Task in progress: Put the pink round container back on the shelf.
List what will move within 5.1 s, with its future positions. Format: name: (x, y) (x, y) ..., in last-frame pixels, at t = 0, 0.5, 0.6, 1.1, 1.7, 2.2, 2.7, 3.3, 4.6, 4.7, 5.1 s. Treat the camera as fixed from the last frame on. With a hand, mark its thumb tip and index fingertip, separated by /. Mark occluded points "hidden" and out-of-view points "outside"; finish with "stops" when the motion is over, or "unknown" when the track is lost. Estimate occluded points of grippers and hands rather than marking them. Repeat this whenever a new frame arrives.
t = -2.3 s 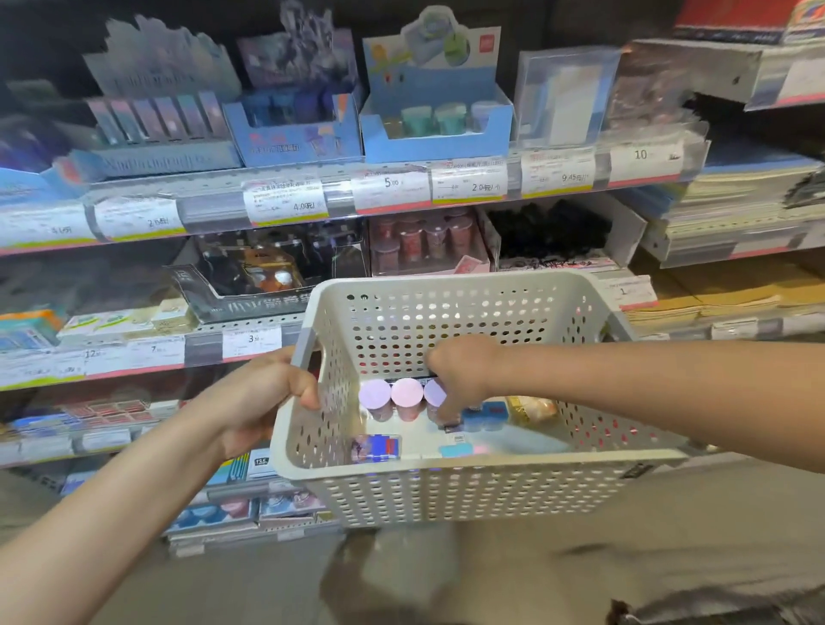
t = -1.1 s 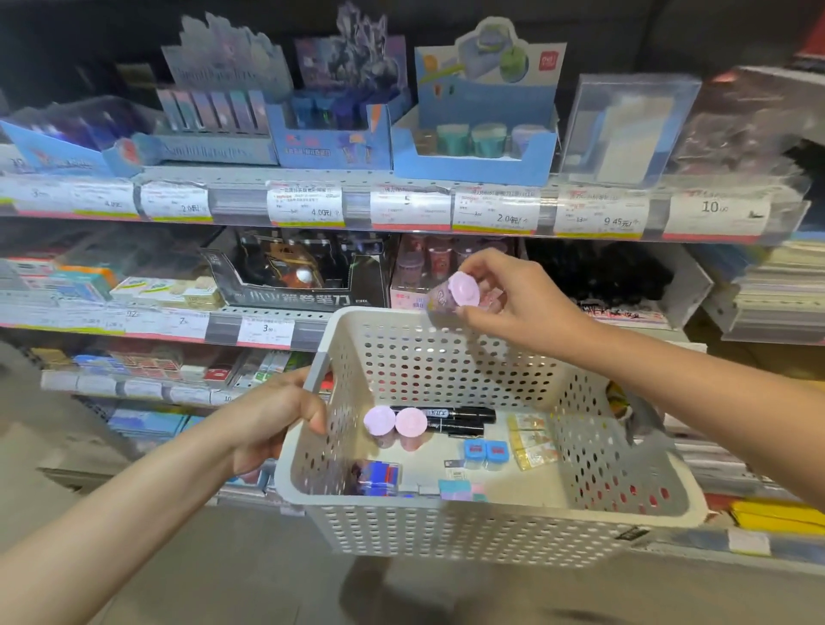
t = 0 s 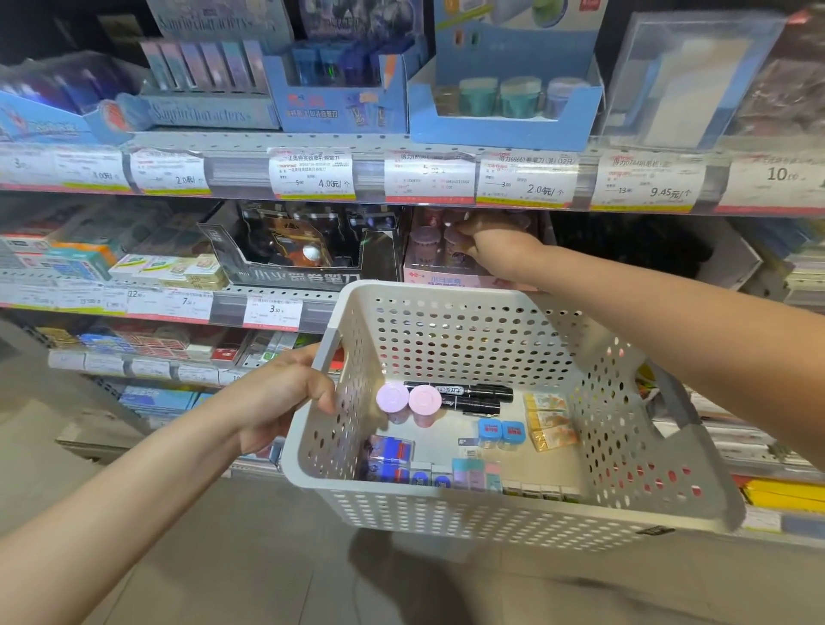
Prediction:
pink round container with pink lid: (424, 405) (424, 405) (424, 405) (424, 405) (424, 405) (424, 399) (459, 272) (496, 239) (488, 250) stops
right hand: (459, 245)/(453, 251) (472, 250)/(448, 239) (487, 253)/(449, 237) (492, 244)/(459, 231) (425, 403)/(427, 370) (422, 415)/(412, 364) (463, 280)/(457, 248) (503, 243)/(499, 219) (504, 249)/(481, 243) (491, 247)/(481, 242) (437, 340)/(448, 340)

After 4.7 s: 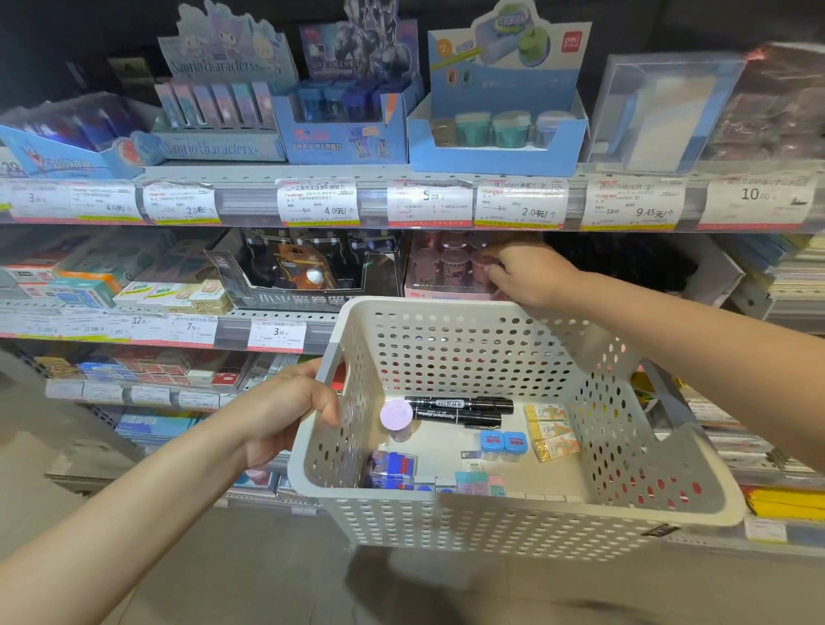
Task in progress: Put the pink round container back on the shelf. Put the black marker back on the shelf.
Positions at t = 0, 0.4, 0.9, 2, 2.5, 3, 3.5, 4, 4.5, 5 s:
pink round container with lilac lid: (397, 419) (397, 419) (398, 419) (517, 257) (517, 258) (514, 266) stops
bunch of black markers: (458, 411) (458, 411) (458, 411) (458, 411) (458, 411) (458, 411) (458, 411) (433, 410) (417, 414) (405, 403)
right hand: (489, 266)/(479, 262) (442, 357)/(453, 356) (397, 424)/(378, 393) (516, 261)/(510, 234) (519, 261)/(520, 258) (518, 266)/(514, 261) (505, 263)/(496, 267) (464, 407)/(469, 409) (462, 406)/(451, 411) (452, 398)/(439, 401)

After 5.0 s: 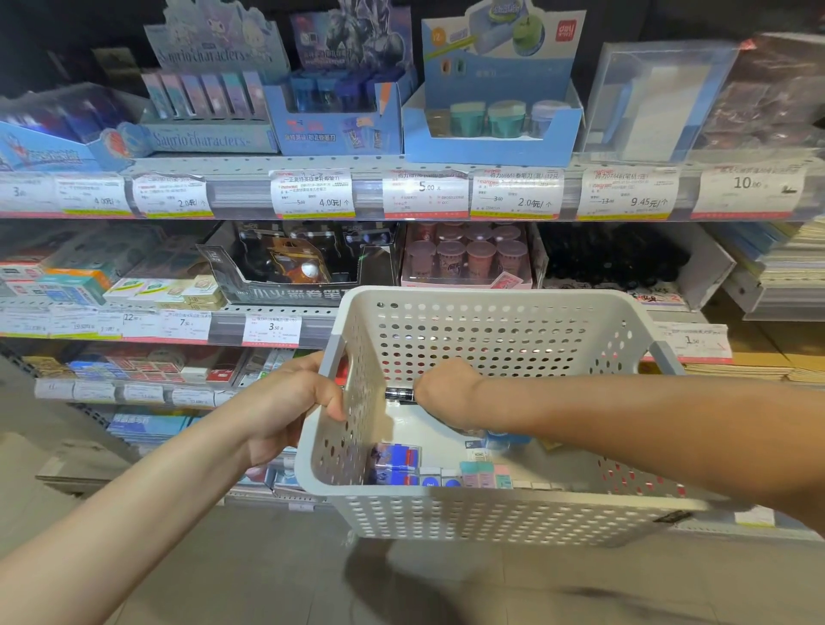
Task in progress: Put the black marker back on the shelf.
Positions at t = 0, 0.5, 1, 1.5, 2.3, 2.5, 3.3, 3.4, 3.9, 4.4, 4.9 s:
white perforated plastic basket: (509, 419) (512, 412) (534, 420) (569, 424) (588, 425) (582, 418) (568, 415) (566, 416) (562, 413) (550, 420) (523, 431)
bunch of black markers: (402, 396) (402, 387) (414, 358) (519, 333) (609, 257) (601, 251) (574, 251) (573, 252) (576, 259) hidden hidden
left hand: (337, 421)/(378, 381) (338, 417)/(381, 378) (356, 419)/(395, 378) (388, 411)/(429, 364) (421, 413)/(458, 374) (421, 410)/(456, 366) (409, 407)/(445, 363) (407, 408)/(444, 362) (396, 405)/(436, 360) (377, 406)/(416, 366) (332, 408)/(386, 362)
right hand: (449, 390)/(436, 393) (442, 381)/(432, 382) (451, 359)/(434, 358) (499, 318)/(484, 321) (597, 218)/(589, 217) (578, 232)/(577, 216) (578, 239)/(575, 233) (576, 241)/(573, 232) (567, 231)/(565, 214) (566, 319)/(553, 295) (510, 412)/(502, 396)

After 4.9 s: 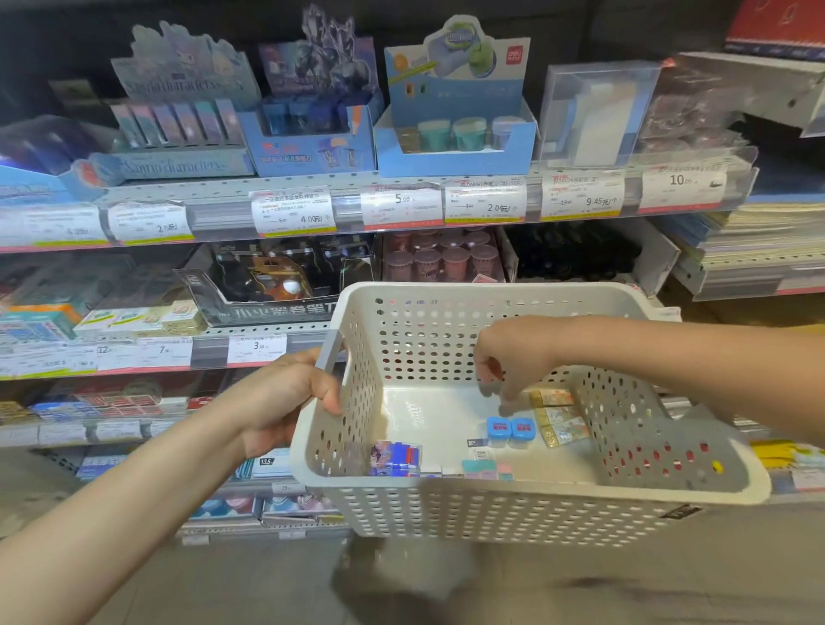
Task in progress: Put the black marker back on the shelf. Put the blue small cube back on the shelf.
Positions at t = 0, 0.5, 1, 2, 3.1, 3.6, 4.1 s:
white perforated plastic basket: (513, 416) (479, 414) (486, 391) (248, 389) (253, 353) (284, 340) (281, 341)
small blue cube: (498, 430) (498, 430) (478, 409) (323, 271) (311, 112) (302, 119) (284, 118)
left hand: (333, 413)/(378, 366) (278, 411)/(336, 361) (273, 404)/(330, 339) (22, 379)/(128, 320) (14, 358)/(145, 305) (60, 346)/(161, 301) (46, 334)/(161, 303)
right hand: (498, 403)/(489, 390) (466, 441)/(462, 409) (471, 409)/(460, 398) (230, 265)/(225, 278) (288, 115)/(285, 94) (318, 105)/(292, 95) (326, 103)/(287, 81)

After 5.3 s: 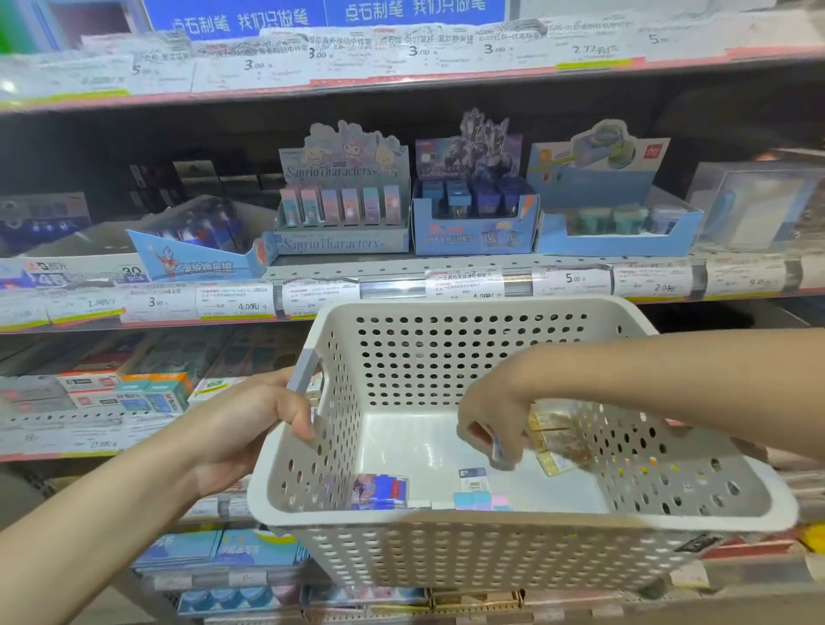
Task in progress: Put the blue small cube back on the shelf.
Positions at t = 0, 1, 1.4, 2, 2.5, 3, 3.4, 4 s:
white perforated plastic basket: (500, 445) (483, 436) (481, 436) (486, 435) (482, 432) (485, 428) (484, 430) (499, 435)
small blue cube: (504, 452) (447, 228) (446, 217) (437, 172) (436, 197) (434, 201) stops
left hand: (300, 445)/(361, 393) (277, 441)/(340, 382) (281, 442)/(339, 378) (282, 445)/(335, 386) (275, 449)/(334, 382) (281, 449)/(335, 396) (281, 446)/(337, 385) (296, 464)/(341, 406)
right hand: (515, 460)/(502, 447) (451, 228)/(444, 229) (427, 190)/(471, 214) (436, 162)/(426, 166) (435, 203)/(428, 183) (434, 203)/(427, 185) (458, 195)/(422, 199) (473, 184)/(432, 191)

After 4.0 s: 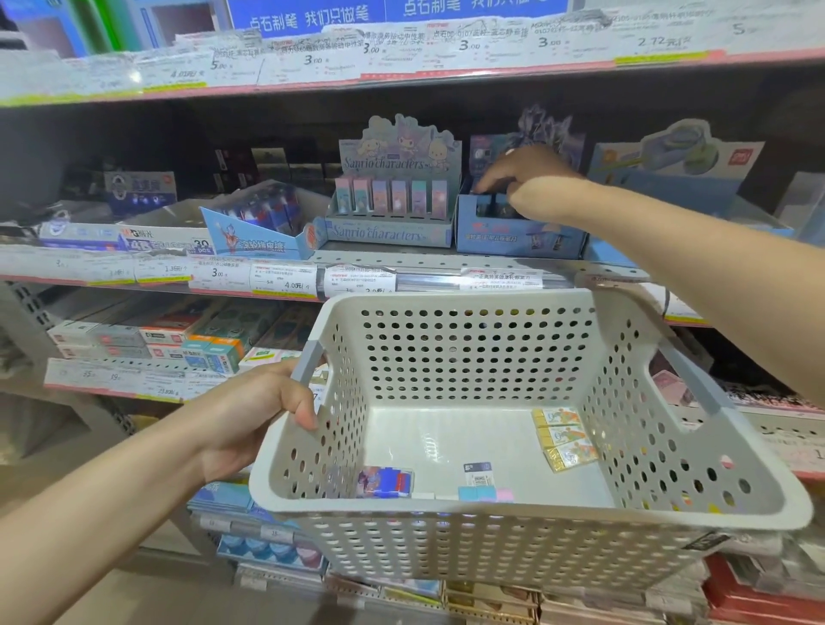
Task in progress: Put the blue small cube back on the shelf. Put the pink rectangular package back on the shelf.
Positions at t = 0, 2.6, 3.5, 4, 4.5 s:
white perforated plastic basket: (509, 441) (326, 440) (346, 419) (354, 414) (371, 414)
pink rectangular package with blue end: (468, 494) (348, 487) (344, 443) (323, 230) (332, 185)
left hand: (308, 433)/(360, 387) (163, 411)/(223, 375) (178, 399)/(244, 367) (186, 386)/(255, 348) (196, 386)/(257, 358)
right hand: (521, 183)/(480, 188) (342, 493)/(358, 476) (345, 417)/(337, 414) (334, 205)/(329, 208) (346, 159)/(347, 150)

